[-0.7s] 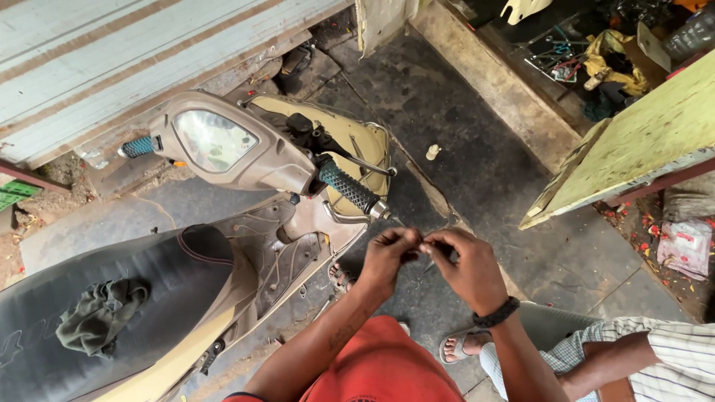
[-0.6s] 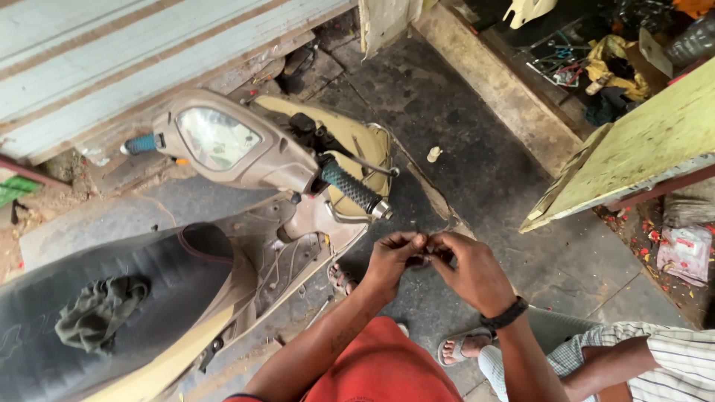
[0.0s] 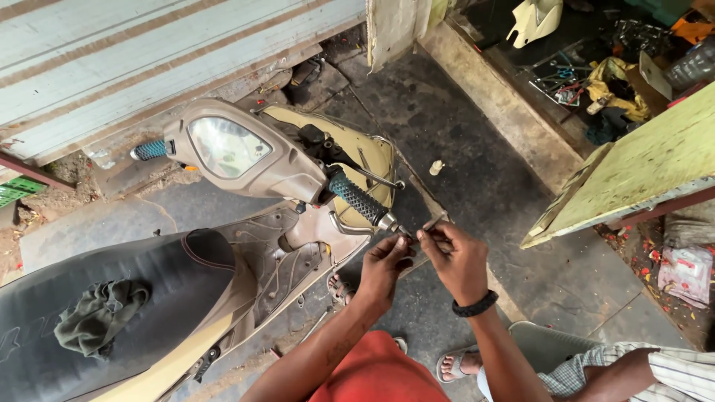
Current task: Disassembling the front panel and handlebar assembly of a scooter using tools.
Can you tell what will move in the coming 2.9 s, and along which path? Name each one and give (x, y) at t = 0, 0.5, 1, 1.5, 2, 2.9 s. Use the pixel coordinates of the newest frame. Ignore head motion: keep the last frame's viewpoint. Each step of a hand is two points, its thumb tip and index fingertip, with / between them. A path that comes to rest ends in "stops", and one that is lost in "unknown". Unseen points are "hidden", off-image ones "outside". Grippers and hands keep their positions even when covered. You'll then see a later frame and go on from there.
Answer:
L-shaped metal Allen key: (423, 230) (409, 233) (422, 227) (402, 248) (429, 219) (400, 229)
left hand: (403, 241)/(410, 239) (402, 236)/(407, 235) (399, 232)/(401, 235) (279, 289)/(277, 289) (278, 323)/(267, 319) (277, 301)/(274, 301)
right hand: (421, 233)/(427, 231) (417, 241)/(418, 229) (421, 238)/(433, 198) (411, 292)/(395, 270) (414, 266)/(426, 263) (391, 279)/(405, 273)

